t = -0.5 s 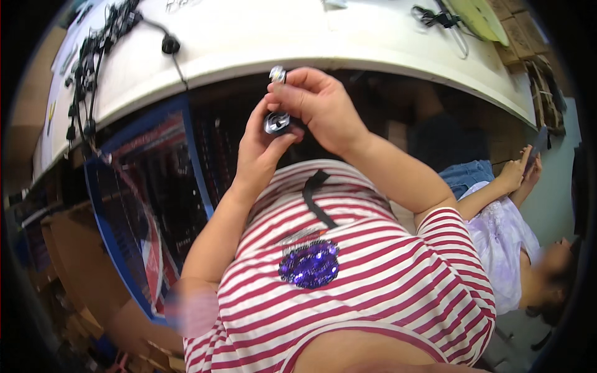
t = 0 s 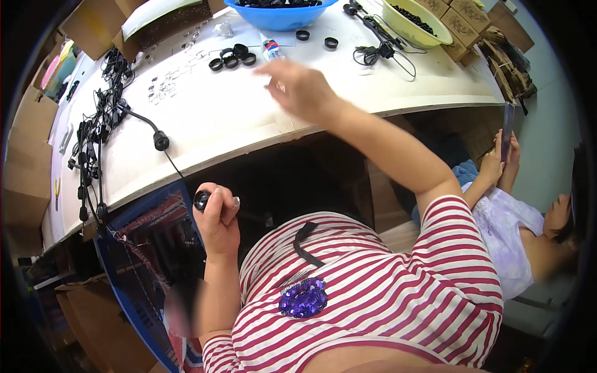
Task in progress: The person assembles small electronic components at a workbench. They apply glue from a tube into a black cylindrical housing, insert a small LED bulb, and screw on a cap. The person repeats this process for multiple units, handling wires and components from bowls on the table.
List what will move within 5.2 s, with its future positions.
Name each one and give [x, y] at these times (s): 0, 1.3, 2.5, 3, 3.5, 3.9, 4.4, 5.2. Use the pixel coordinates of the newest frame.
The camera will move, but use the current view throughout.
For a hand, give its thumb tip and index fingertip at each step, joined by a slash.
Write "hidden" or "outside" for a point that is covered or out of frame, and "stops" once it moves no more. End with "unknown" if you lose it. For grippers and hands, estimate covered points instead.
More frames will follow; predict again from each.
black cylindrical lamp housing with wire: [202, 200] [236, 212] [242, 196] [245, 199] [247, 197] [245, 188] [240, 190] [223, 176]
white glue tube: [272, 51] [273, 220] [317, 199] [302, 215] [308, 203] [311, 153] [281, 65] [284, 60]
left hand: [220, 193]/[219, 196] [263, 209]/[257, 198] [267, 197]/[260, 187] [267, 199]/[262, 189] [266, 196]/[261, 188] [268, 194]/[257, 173] [263, 198]/[248, 163] [237, 183]/[216, 154]
right hand: [267, 93]/[260, 79] [260, 204]/[271, 199] [279, 179]/[286, 204] [267, 198]/[277, 218] [266, 196]/[277, 209] [286, 116]/[291, 136] [266, 52]/[277, 50] [280, 222]/[275, 212]

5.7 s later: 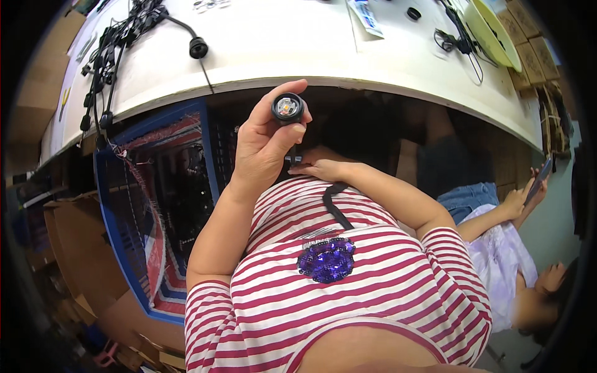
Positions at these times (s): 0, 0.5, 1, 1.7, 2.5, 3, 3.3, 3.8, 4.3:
black cylindrical lamp housing with wire: [287, 108] [270, 117] [208, 157] [256, 106] [288, 106] [300, 118] [284, 112] [274, 110] [277, 116]
small clear round lens: hidden hidden hidden [289, 39] [285, 100] [304, 116] [288, 108] [277, 106] hidden
black ring cap: outside outside outside outside outside outside [299, 29] [298, 31] [281, 110]
left hand: [306, 128]/[302, 86] [289, 136]/[289, 94] [241, 172]/[221, 119] [262, 120]/[271, 87] [295, 125]/[297, 118] [297, 142]/[305, 118] [290, 136]/[294, 117] [282, 129]/[287, 111] [295, 135]/[295, 120]
right hand: [293, 175]/[295, 171] [308, 165]/[307, 161] outside [294, 35]/[299, 28] [299, 108]/[280, 93] [334, 3]/outside [307, 19]/[322, 26] [296, 42]/[289, 23] [300, 124]/[278, 97]

